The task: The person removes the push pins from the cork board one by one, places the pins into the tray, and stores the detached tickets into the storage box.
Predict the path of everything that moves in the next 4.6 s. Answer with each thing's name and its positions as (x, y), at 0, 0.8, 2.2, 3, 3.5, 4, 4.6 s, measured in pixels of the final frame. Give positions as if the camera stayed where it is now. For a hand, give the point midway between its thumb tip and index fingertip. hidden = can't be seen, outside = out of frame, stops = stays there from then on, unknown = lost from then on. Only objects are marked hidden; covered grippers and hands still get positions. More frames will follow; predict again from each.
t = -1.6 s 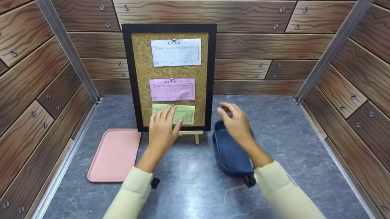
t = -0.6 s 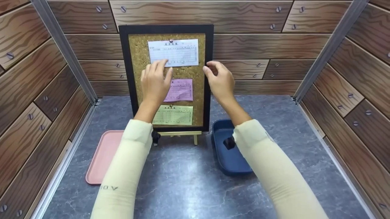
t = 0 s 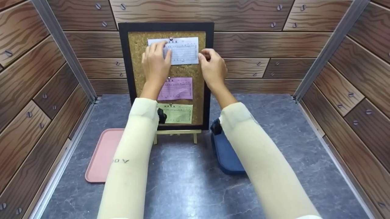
left hand: (176, 51) (176, 46) (178, 45) stops

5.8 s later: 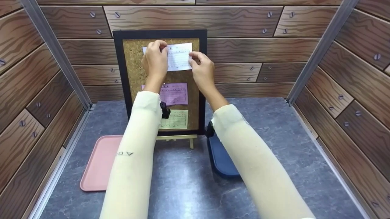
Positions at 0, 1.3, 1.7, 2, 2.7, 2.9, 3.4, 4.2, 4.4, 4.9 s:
white paper ticket: (169, 58) (169, 58) (169, 57) (169, 58) (170, 59) (174, 62) (191, 72) (226, 107) (230, 116) (235, 131)
small metal push pin: (166, 46) (166, 47) (167, 46) (166, 47) (159, 55) (154, 62) (138, 85) (114, 123) (112, 132) (114, 146)
left hand: (173, 52) (173, 52) (174, 52) (173, 52) (167, 60) (162, 66) (145, 88) (123, 125) (121, 133) (122, 146)
right hand: (195, 62) (195, 63) (195, 63) (195, 62) (197, 65) (202, 69) (221, 82) (252, 118) (254, 127) (256, 142)

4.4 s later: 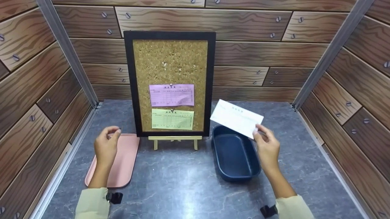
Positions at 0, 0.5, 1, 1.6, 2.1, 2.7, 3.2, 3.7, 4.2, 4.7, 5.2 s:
white paper ticket: (237, 119) (241, 134) (239, 143) (235, 149) (232, 151) (229, 157) (229, 157) (229, 157) (229, 157) hidden hidden
small metal push pin: (119, 130) (120, 144) (119, 153) (118, 156) stops
left hand: (127, 132) (127, 145) (127, 153) (126, 158) (127, 159) (126, 154) (142, 128) (160, 106) (172, 91) (177, 88) (179, 88)
right hand: (259, 130) (261, 146) (256, 152) (250, 154) (248, 157) (247, 153) (234, 134) (217, 115) (207, 102) (199, 98) (197, 97)

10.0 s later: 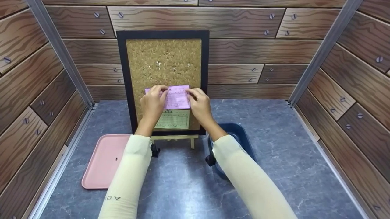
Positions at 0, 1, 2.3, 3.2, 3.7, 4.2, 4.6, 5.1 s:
purple paper ticket: (169, 98) (178, 109) (231, 131) (232, 147) (231, 150) (228, 153) (225, 153) (225, 153)
small metal push pin: (168, 89) (156, 103) (121, 144) (114, 160) (114, 163) stops
left hand: (174, 93) (164, 107) (129, 146) (123, 159) (122, 165) (122, 165) (126, 159) (141, 144)
right hand: (192, 96) (205, 108) (254, 137) (251, 149) (248, 152) (248, 155) (248, 151) (235, 142)

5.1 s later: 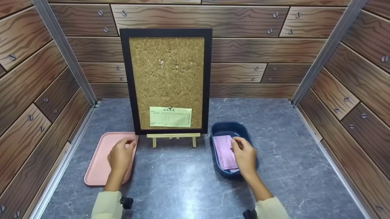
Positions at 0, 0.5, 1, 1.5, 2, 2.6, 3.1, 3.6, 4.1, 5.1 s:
left hand: (143, 142) (158, 128) (170, 118) (176, 112) stops
right hand: (237, 141) (219, 130) (207, 122) (200, 119) (196, 117) stops

